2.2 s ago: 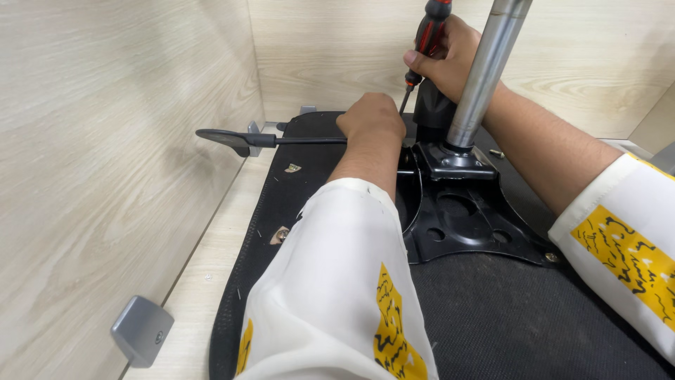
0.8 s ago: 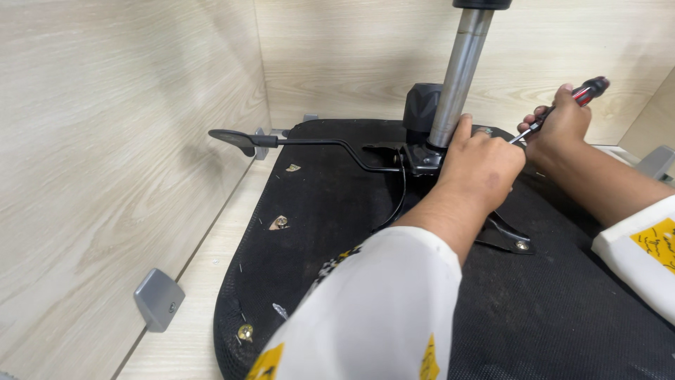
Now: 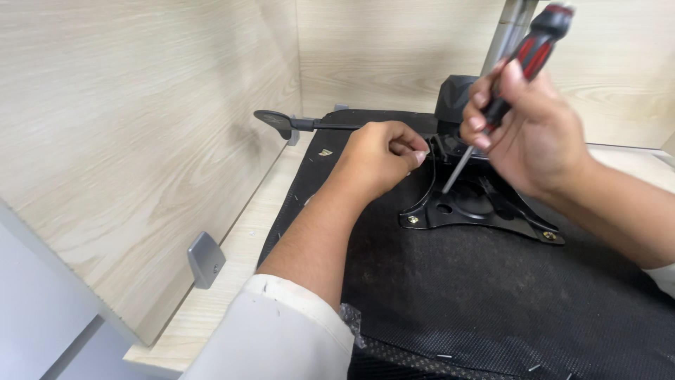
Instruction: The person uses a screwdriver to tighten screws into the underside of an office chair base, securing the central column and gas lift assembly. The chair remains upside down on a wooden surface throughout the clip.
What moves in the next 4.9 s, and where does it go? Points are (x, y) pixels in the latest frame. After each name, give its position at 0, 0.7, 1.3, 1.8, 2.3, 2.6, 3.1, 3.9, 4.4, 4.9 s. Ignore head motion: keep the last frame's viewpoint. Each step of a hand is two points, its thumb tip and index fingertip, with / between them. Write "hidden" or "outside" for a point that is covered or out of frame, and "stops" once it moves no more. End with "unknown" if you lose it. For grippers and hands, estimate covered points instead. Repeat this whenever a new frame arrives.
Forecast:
red and black screwdriver: (502, 100) (459, 118) (428, 117) (416, 112) (406, 116) (405, 119) (402, 121) (415, 116) (414, 116) (422, 116)
left hand: (420, 160)/(420, 150) (432, 187)/(432, 173) (420, 191)/(407, 180) (437, 167)/(415, 122) (432, 149)/(406, 126) (430, 156)/(407, 126) (422, 165)/(400, 134) (425, 168)/(405, 131) (420, 168)/(402, 136) (426, 169)/(410, 142)
right hand: (509, 61)/(504, 88) (465, 92)/(441, 94) (406, 170)/(410, 153) (405, 192)/(409, 185) (402, 194)/(398, 185) (404, 196)/(393, 189) (404, 198)/(398, 183) (405, 197)/(398, 188) (406, 195)/(394, 191) (405, 196)/(402, 188)

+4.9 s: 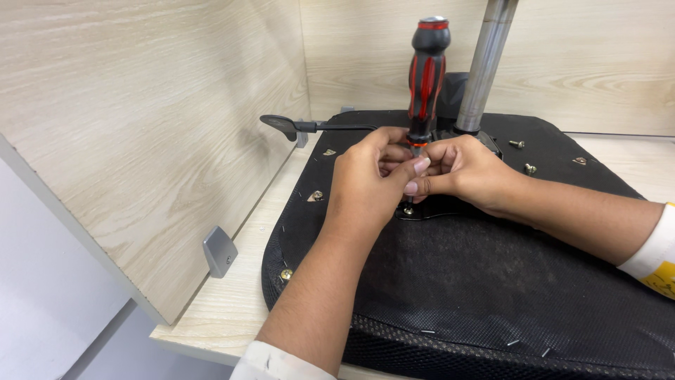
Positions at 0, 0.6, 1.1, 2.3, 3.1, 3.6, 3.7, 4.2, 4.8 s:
red and black screwdriver: (422, 111) (419, 110) (413, 109) (412, 110) (428, 109) (420, 110) (422, 108) (416, 112) (403, 110)
left hand: (425, 160)/(412, 136) (426, 165)/(412, 149) (426, 163)/(412, 151) (431, 164)/(412, 162) (433, 168)/(417, 158) (425, 165)/(408, 162) (425, 166)/(408, 161) (430, 162)/(408, 150) (397, 145)/(383, 161)
right hand: (409, 187)/(406, 180) (414, 186)/(408, 185) (413, 190)/(405, 177) (412, 190)/(402, 181) (416, 188)/(413, 182) (414, 188)/(405, 183) (411, 192)/(410, 183) (412, 189)/(406, 184) (403, 217)/(412, 204)

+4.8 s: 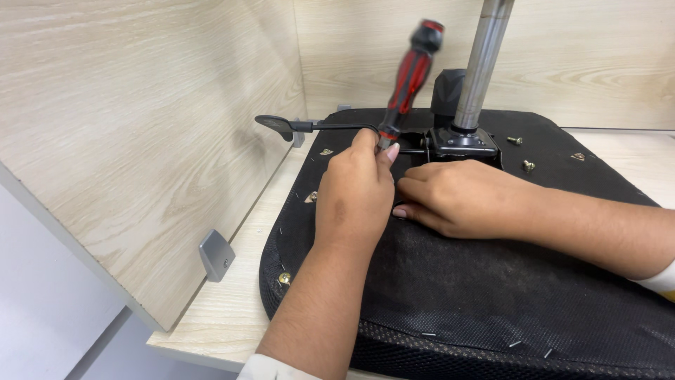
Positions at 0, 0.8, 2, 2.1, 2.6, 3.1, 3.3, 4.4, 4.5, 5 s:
red and black screwdriver: (398, 109) (407, 106) (424, 118) (427, 118) (413, 115) (431, 111) (431, 108) (419, 110) (424, 111) (415, 114)
left hand: (392, 144)/(379, 160) (410, 157)/(396, 149) (440, 164)/(427, 147) (443, 165)/(427, 148) (437, 162)/(421, 155) (433, 158)/(421, 141) (430, 161)/(420, 152) (427, 161)/(419, 156) (432, 163)/(414, 161) (442, 166)/(415, 165)
right hand: (399, 217)/(408, 203) (398, 214)/(397, 186) (414, 199)/(412, 185) (416, 199)/(411, 182) (416, 201)/(409, 185) (413, 198)/(416, 189) (412, 197)/(412, 188) (410, 196)/(407, 183) (410, 197)/(410, 186) (411, 207)/(415, 198)

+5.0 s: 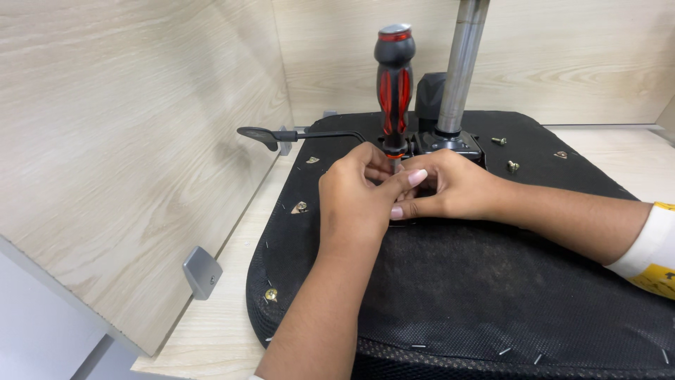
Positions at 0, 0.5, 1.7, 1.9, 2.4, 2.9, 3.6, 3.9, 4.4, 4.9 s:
red and black screwdriver: (394, 120) (392, 112) (405, 116) (400, 115) (407, 112) (415, 114) (410, 114) (407, 113) (400, 120) (412, 122)
left hand: (423, 171)/(397, 171) (403, 165)/(399, 156) (415, 172)/(397, 171) (413, 173)/(395, 167) (405, 165)/(401, 161) (412, 167)/(401, 164) (412, 168)/(401, 158) (413, 168)/(401, 162) (419, 170)/(396, 171) (417, 171)/(395, 168)
right hand: (396, 213)/(399, 203) (394, 200)/(390, 189) (396, 201)/(393, 194) (396, 199)/(396, 195) (399, 195)/(393, 186) (399, 199)/(403, 189) (398, 201)/(387, 182) (398, 200)/(394, 188) (397, 205)/(395, 199) (399, 204)/(398, 197)

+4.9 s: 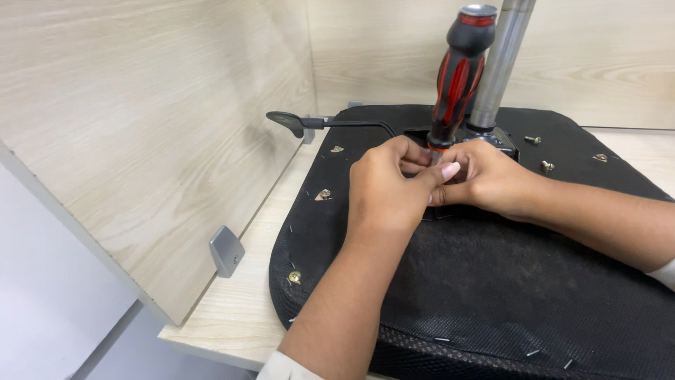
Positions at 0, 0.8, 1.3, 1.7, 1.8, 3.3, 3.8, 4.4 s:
red and black screwdriver: (448, 113) (431, 105) (438, 108) (446, 109) (446, 112) (435, 99) (439, 105) (435, 107)
left hand: (452, 163)/(427, 160) (445, 159)/(438, 152) (447, 158)/(436, 147) (447, 163)/(433, 158) (450, 164)/(431, 159) (439, 156)/(434, 151) (441, 158)/(432, 152) (442, 156)/(429, 154)

